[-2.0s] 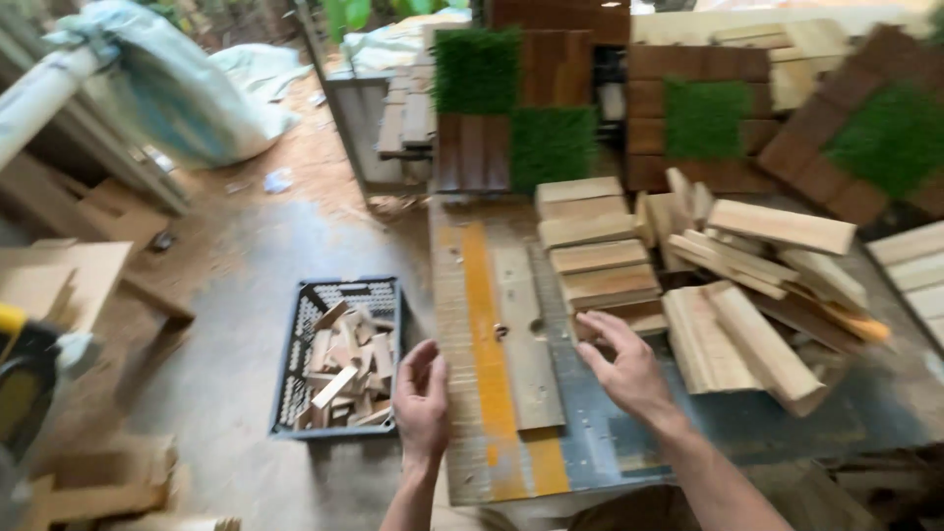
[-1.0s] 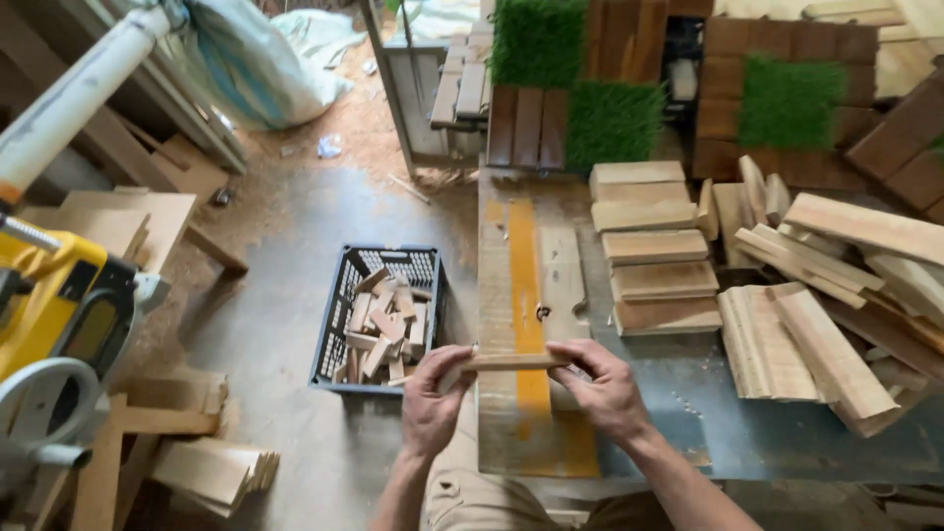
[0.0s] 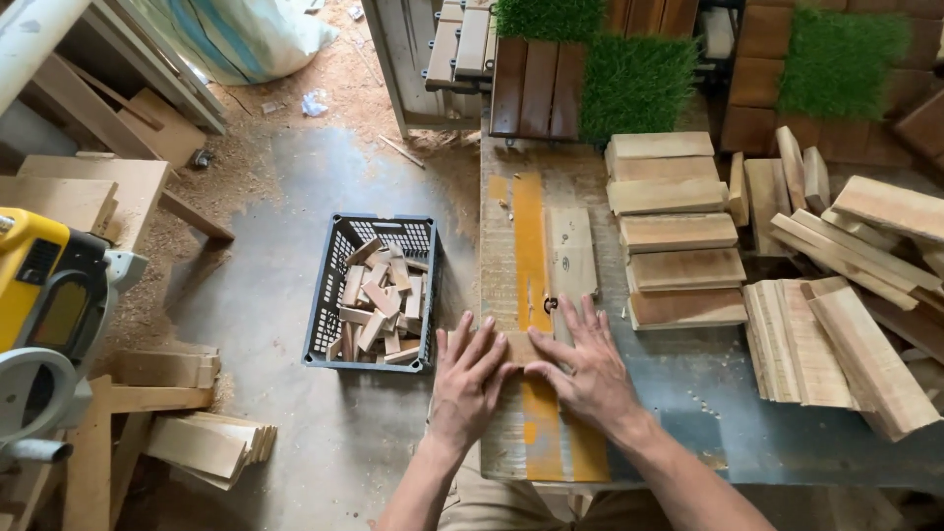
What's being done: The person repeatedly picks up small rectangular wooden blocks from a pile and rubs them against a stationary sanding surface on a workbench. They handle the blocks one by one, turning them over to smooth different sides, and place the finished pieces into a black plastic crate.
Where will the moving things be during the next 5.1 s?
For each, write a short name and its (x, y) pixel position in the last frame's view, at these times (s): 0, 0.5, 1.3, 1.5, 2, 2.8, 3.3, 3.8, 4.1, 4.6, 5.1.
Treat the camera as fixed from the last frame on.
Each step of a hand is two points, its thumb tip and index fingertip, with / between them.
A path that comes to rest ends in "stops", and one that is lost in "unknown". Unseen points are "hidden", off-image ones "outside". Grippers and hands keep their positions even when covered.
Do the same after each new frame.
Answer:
tan wooden block with reddish grain: (516, 350) (516, 305) (518, 247) (502, 292) (501, 366) (510, 312) (513, 298) (513, 252) (504, 221) (523, 381) (559, 429)
left hand: (515, 366)/(506, 332) (514, 318)/(506, 292) (514, 270)/(510, 261) (512, 313)/(491, 305) (485, 374)/(433, 335) (508, 327)/(496, 296) (510, 309)/(497, 279) (505, 260)/(494, 238) (503, 235)/(492, 228) (502, 374)/(535, 399) (527, 467)/(505, 415)
right hand: (534, 369)/(529, 330) (524, 321)/(527, 289) (553, 277)/(561, 239) (554, 351)/(556, 299) (524, 395)/(532, 349) (524, 331)/(530, 297) (525, 312)/(530, 276) (523, 264)/(527, 231) (545, 249)/(551, 211) (577, 393)/(566, 343) (615, 468)/(625, 410)

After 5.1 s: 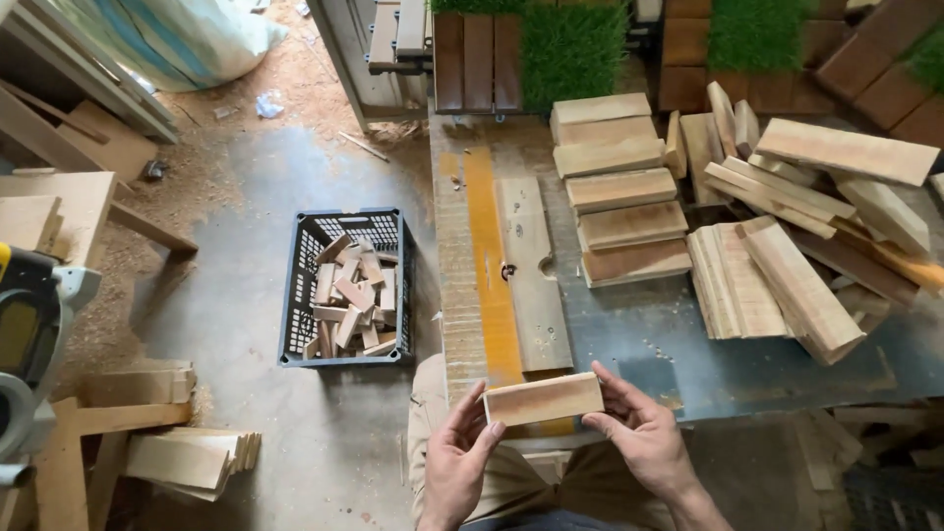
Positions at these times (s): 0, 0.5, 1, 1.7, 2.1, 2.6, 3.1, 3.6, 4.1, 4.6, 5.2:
tan wooden block with reddish grain: (543, 400) (479, 401) (323, 317) stops
light brown wooden block: (801, 286) (801, 286) (801, 286) (801, 286) (679, 323) (469, 342) (484, 325) (483, 266) (481, 210) (470, 279) (476, 356)
left hand: (503, 426)/(480, 381) (444, 430)/(440, 405) (419, 357)/(398, 340) (756, 301)/(745, 250) (660, 311)/(641, 265) (443, 339)/(416, 320) (482, 346)/(470, 313) (481, 281)/(470, 259) (476, 228)/(457, 196) (480, 273)/(464, 271) (473, 370)/(438, 320)
right hand: (588, 419)/(595, 365) (519, 394)/(517, 376) (572, 398)/(571, 383) (782, 338)/(817, 309) (735, 358)/(710, 347) (496, 365)/(508, 319) (502, 344)/(498, 302) (492, 283)/(493, 245) (490, 222)/(501, 179) (481, 340)/(498, 261) (508, 374)/(491, 327)

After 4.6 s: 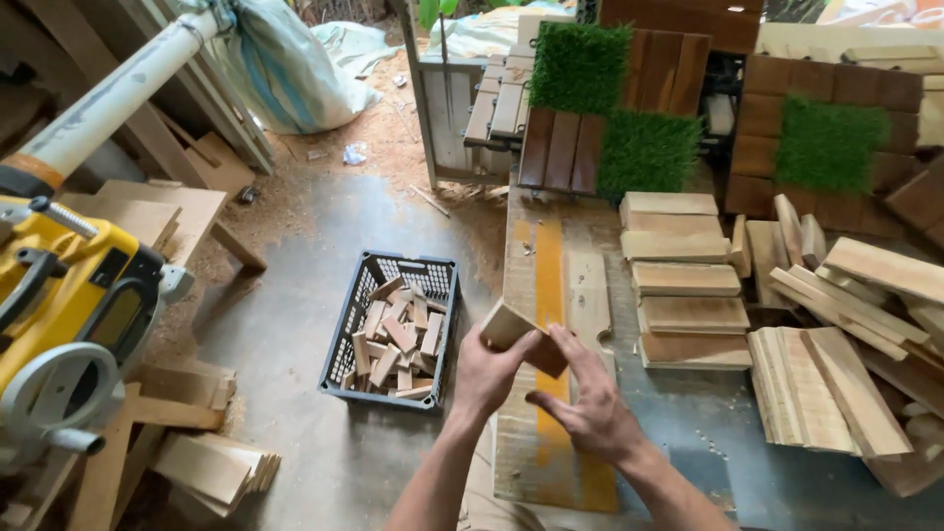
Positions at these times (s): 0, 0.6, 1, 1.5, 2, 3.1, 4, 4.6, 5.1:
light brown wooden block: (524, 338) (517, 419) (526, 356) (532, 335) (535, 283) (563, 400) (409, 327) (386, 337) (386, 337)
wooden block with dark brown streak: (695, 350) (695, 350) (695, 350) (695, 350) (695, 350) (695, 350) (695, 350) (695, 350) (624, 363)
left hand: (535, 334)/(518, 330) (512, 428)/(486, 372) (527, 363)/(515, 340) (527, 343)/(516, 316) (524, 295)/(519, 272) (516, 440)/(512, 387) (393, 350)/(366, 355) (652, 385)/(640, 325) (590, 391)/(596, 370)
right hand: (528, 397)/(552, 326) (545, 437)/(535, 387) (540, 370)/(537, 334) (542, 349)/(537, 312) (546, 296)/(547, 272) (610, 393)/(605, 362) (592, 426)/(592, 374) (686, 382)/(714, 341) (662, 386)/(677, 352)

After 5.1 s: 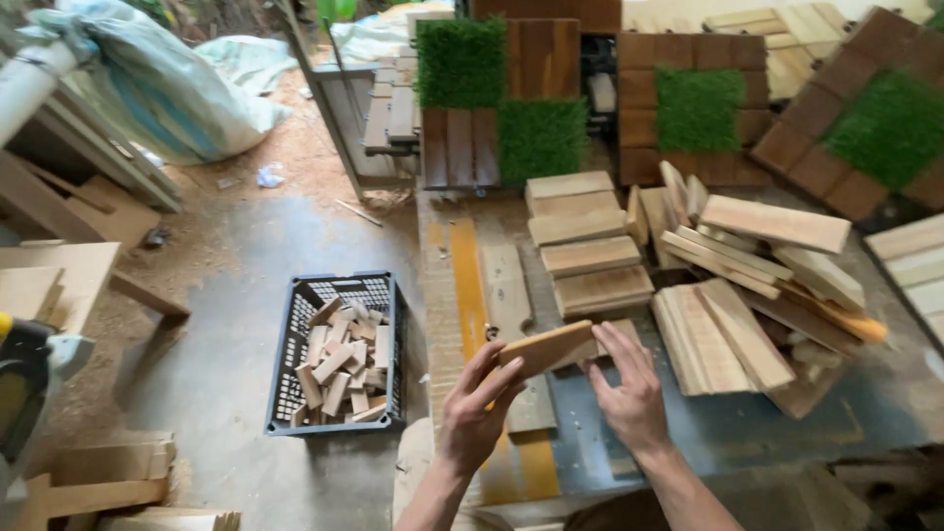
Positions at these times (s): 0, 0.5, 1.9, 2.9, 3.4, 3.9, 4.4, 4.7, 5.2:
wooden block with dark brown streak: (546, 350) (449, 406) (456, 322) (437, 414) (452, 419) (466, 355) (461, 337) (461, 332) (460, 326)
left hand: (519, 383)/(519, 362) (411, 415)/(405, 400) (456, 337)/(449, 320) (412, 407)/(387, 381) (433, 413)/(403, 372) (464, 369)/(460, 351) (462, 351)/(458, 334) (460, 345)/(457, 328) (460, 341)/(457, 323)
right hand: (587, 363)/(594, 329) (497, 417)/(492, 380) (470, 341)/(467, 306) (471, 445)/(468, 387) (485, 438)/(477, 388) (479, 373)/(475, 335) (481, 355)/(472, 318) (478, 349)/(470, 310) (476, 345)/(471, 306)

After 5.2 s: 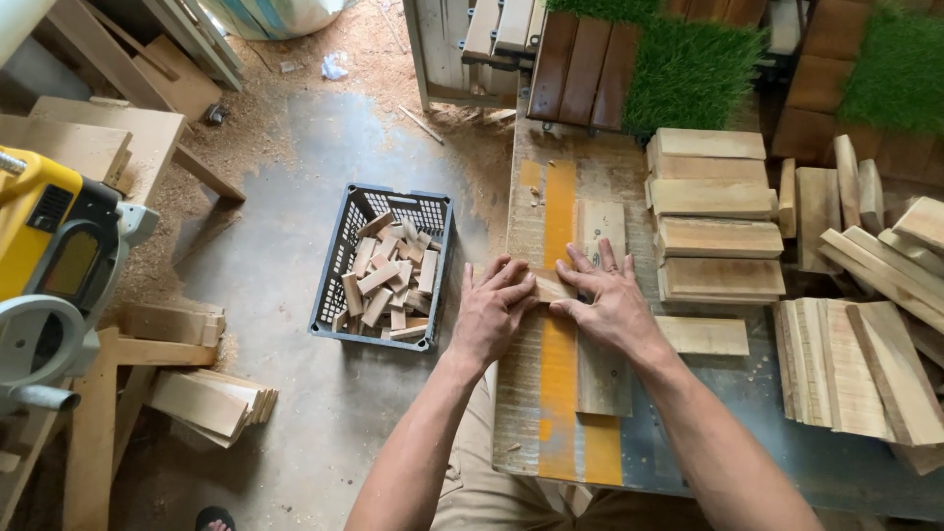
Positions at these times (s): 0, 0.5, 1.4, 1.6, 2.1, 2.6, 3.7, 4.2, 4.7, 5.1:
wooden block with dark brown streak: (546, 289) (548, 275) (543, 357) (534, 375) (491, 337) (449, 385) (375, 317) stops
pale yellowish wooden block: (699, 336) (699, 336) (699, 336) (699, 336) (699, 336) (699, 336) (699, 336) (657, 365) (520, 371) (530, 354)
left hand: (537, 302)/(537, 281) (539, 286)/(539, 265) (530, 372)/(559, 394) (519, 416)/(541, 388) (418, 376)/(428, 352) (400, 444)/(397, 428) (632, 411)/(627, 368) (631, 398)/(616, 354) (502, 395)/(476, 360) (518, 373)/(509, 338)
right hand: (554, 310)/(556, 265) (552, 292)/(557, 249) (582, 384)/(574, 318) (573, 408)/(566, 346) (538, 394)/(543, 336) (471, 431)/(470, 376) (689, 370)/(734, 336) (672, 402)/(701, 372) (533, 401)/(552, 348) (544, 378)/(547, 332)

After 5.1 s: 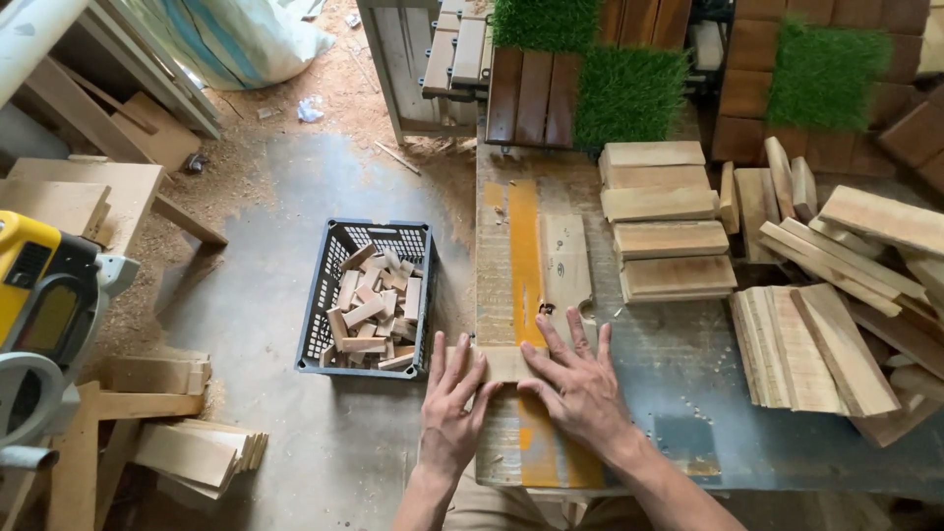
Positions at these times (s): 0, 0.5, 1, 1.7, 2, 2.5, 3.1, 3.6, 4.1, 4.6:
pale yellowish wooden block: (504, 364) (503, 300) (508, 244) (494, 394) (498, 393) (502, 318) (506, 258) (521, 343) (506, 419) (354, 321)
left hand: (496, 384)/(484, 351) (502, 314)/(488, 292) (497, 264)/(478, 221) (454, 392)/(436, 366) (470, 402)/(454, 363) (499, 334)/(488, 310) (496, 276)/(488, 253) (474, 330)/(489, 337) (410, 421)/(454, 397) (371, 368)/(354, 379)
right hand: (521, 387)/(520, 342) (516, 317)/(521, 284) (520, 265)/(529, 229) (518, 425)/(522, 373) (522, 419)/(519, 363) (520, 341)/(517, 299) (515, 277)/(515, 239) (567, 359)/(559, 310) (567, 431)/(560, 383) (587, 410)/(578, 371)

